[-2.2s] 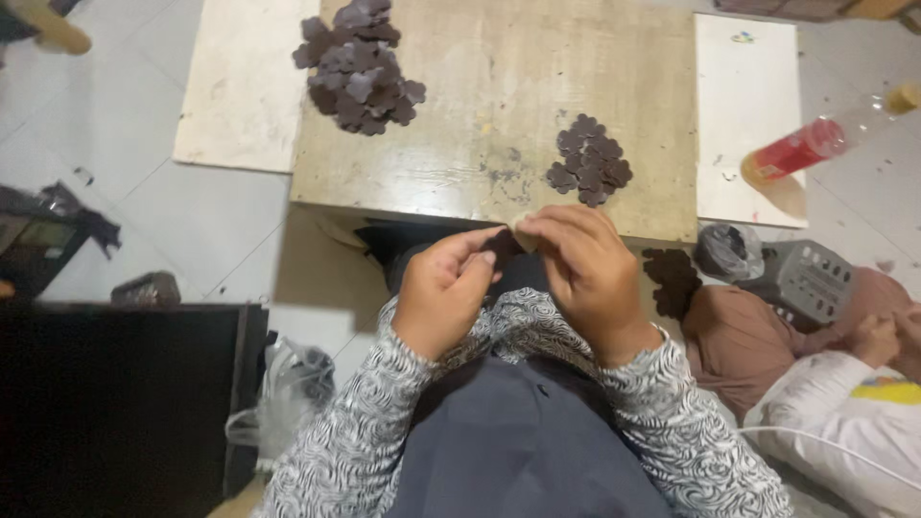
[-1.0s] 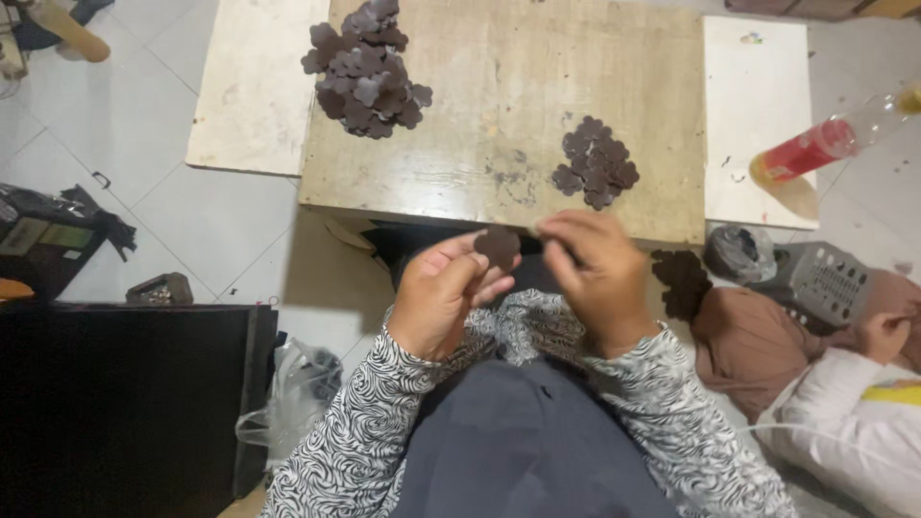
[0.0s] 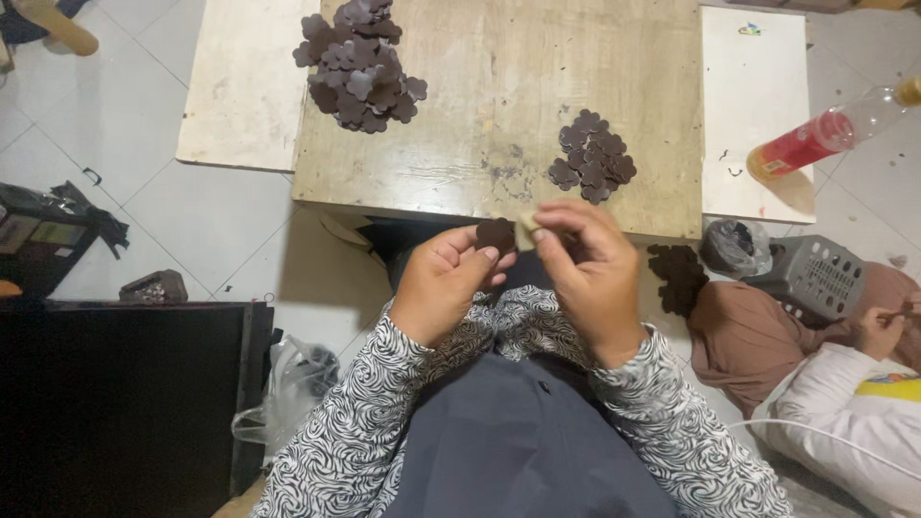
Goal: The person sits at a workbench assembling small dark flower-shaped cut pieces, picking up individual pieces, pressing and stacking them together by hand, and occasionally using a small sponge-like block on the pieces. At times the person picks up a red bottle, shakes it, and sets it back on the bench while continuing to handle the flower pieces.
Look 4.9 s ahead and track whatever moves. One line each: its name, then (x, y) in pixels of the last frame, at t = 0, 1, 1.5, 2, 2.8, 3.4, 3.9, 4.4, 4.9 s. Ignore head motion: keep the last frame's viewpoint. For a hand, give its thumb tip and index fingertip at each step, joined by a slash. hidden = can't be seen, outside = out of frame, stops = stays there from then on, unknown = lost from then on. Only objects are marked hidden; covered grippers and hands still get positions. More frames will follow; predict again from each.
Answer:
small beige sponge block: (527, 232) (537, 254) (531, 248) (504, 247) (703, 179) outside (908, 98) (909, 109) hidden
plastic bottle with red label: (827, 134) (827, 134) (827, 134) (827, 134) (827, 134) (827, 134) (827, 134) (828, 137) outside
dark brown flower cutout: (495, 235) (367, 95) hidden hidden hidden hidden hidden hidden hidden
left hand: (491, 253)/(506, 236) (384, 103)/(347, 100) (603, 323)/(595, 293) (608, 361)/(614, 348) (602, 328)/(625, 321) (518, 197)/(502, 157) (534, 190)/(519, 163) (546, 190)/(544, 165) (539, 191)/(534, 168)
right hand: (537, 237)/(534, 218) (544, 245)/(540, 237) (705, 330)/(713, 323) (513, 260)/(515, 245) (557, 197)/(549, 174) outside (881, 117)/(905, 103) (894, 117)/(914, 97) outside

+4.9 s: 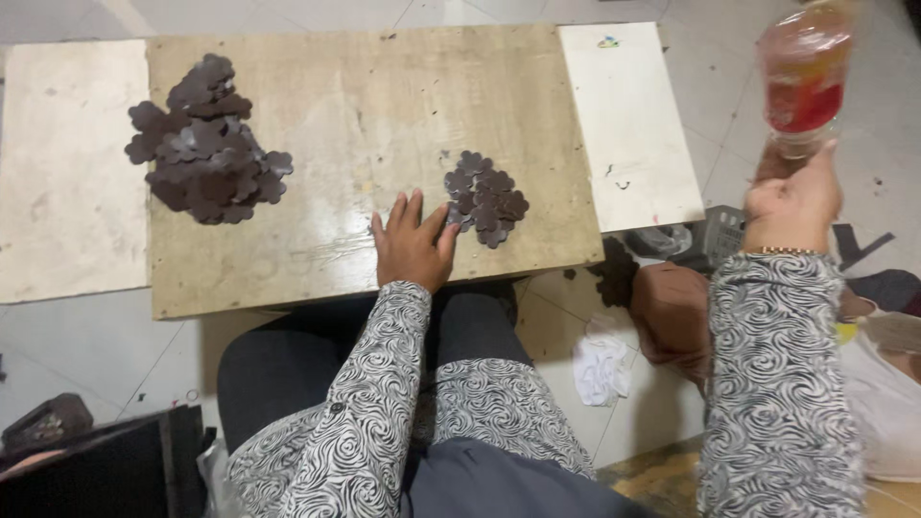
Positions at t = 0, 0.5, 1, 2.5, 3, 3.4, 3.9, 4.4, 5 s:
small beige sponge block: hidden hidden hidden (796, 108) (427, 251) (418, 254) (406, 258) (380, 300) (425, 272)
plastic bottle with red label: (803, 79) (836, 87) (712, 119) (684, 124) stops
dark brown flower cutout: hidden hidden (448, 213) (428, 212) (414, 271) (407, 294) (396, 290) (388, 280) (385, 288)
left hand: (454, 230)/(443, 207) (454, 228)/(430, 197) (447, 224)/(431, 197) (429, 215)/(421, 214) (409, 285)/(417, 256) (409, 301)/(420, 267) (392, 303)/(404, 267) (378, 297)/(395, 261) (374, 305)/(395, 276)
right hand: (843, 119)/(820, 114) (793, 116)/(777, 111) (824, 90)/(820, 90) (828, 96)/(828, 86) (450, 268)/(443, 238) (423, 292)/(397, 275) (420, 271)/(400, 259) (412, 312)/(393, 303) (426, 296)/(411, 285)

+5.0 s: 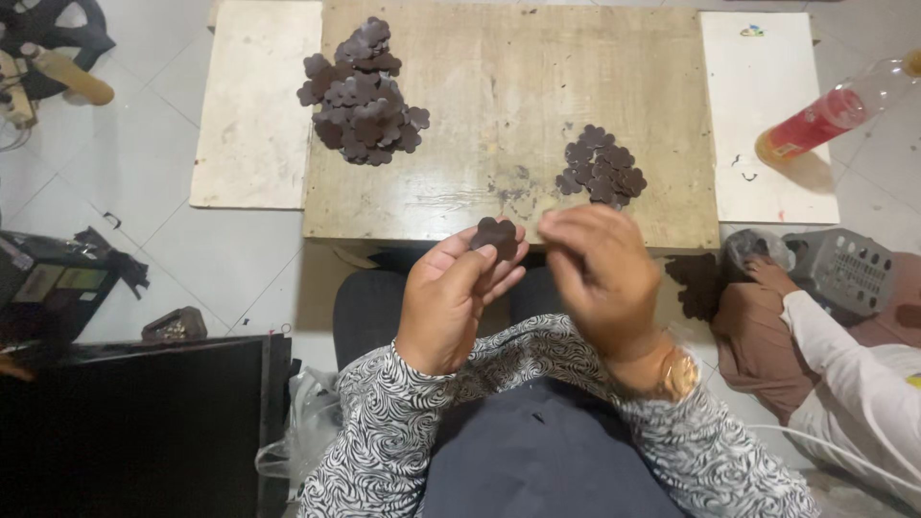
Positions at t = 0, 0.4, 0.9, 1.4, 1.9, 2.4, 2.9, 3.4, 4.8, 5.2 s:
small beige sponge block: (545, 222) (512, 265) (527, 260) (530, 230) (504, 243) (495, 255) (513, 232) (528, 233) (525, 237) (494, 252)
dark brown flower cutout: (495, 239) (498, 258) (506, 239) (499, 246) (492, 240) (490, 235) (506, 259) (513, 257) (500, 254) (490, 237)
left hand: (484, 252)/(504, 230) (504, 267)/(495, 240) (501, 251)/(518, 230) (493, 258)/(511, 238) (476, 248)/(509, 234) (471, 237)/(503, 226) (507, 273)/(513, 228) (502, 267)/(507, 238) (490, 261)/(511, 241) (483, 237)/(513, 230)
right hand: (540, 247)/(533, 230) (534, 267)/(529, 249) (541, 245)/(533, 233) (540, 230)/(534, 210) (517, 262)/(507, 239) (510, 273)/(506, 253) (522, 254)/(513, 234) (544, 239)/(537, 223) (532, 246)/(526, 229) (509, 271)/(504, 250)

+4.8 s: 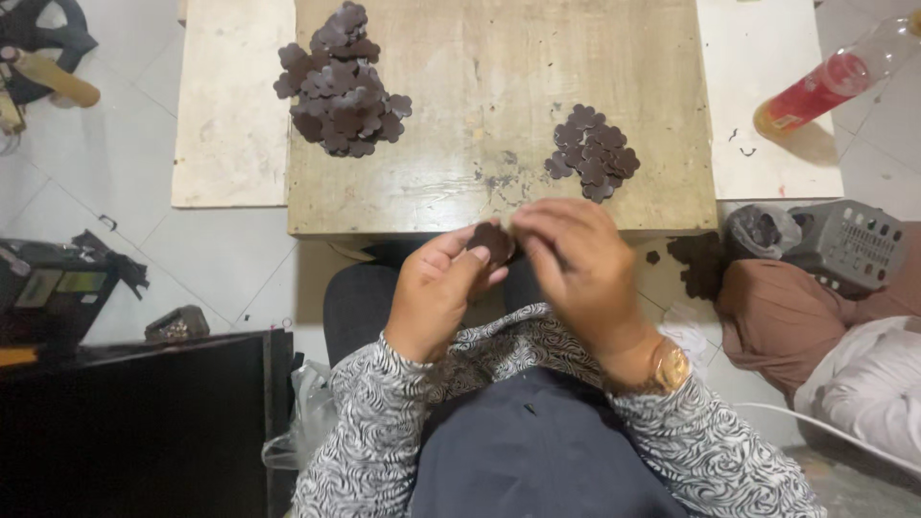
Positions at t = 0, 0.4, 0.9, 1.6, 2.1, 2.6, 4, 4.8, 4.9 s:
small beige sponge block: (512, 226) (481, 242) (524, 205) (521, 217) (497, 226) hidden (501, 234) (547, 252) (539, 260)
dark brown flower cutout: (491, 243) (477, 227) (493, 247) (489, 237) (492, 244) (487, 228) (492, 237) (468, 236) (436, 199)
left hand: (480, 251)/(502, 229) (470, 227)/(500, 219) (477, 258)/(502, 246) (487, 244)/(500, 221) (484, 252)/(500, 229) (469, 229)/(507, 222) (473, 242)/(499, 243) (459, 225)/(466, 225) (425, 190)/(436, 195)
right hand: (520, 234)/(512, 218) (498, 261)/(490, 240) (523, 218)/(518, 199) (530, 227)/(528, 214) (516, 242)/(508, 226) (499, 269)/(492, 250) (513, 252)/(512, 237) (549, 244)/(555, 235) (543, 252)/(547, 244)

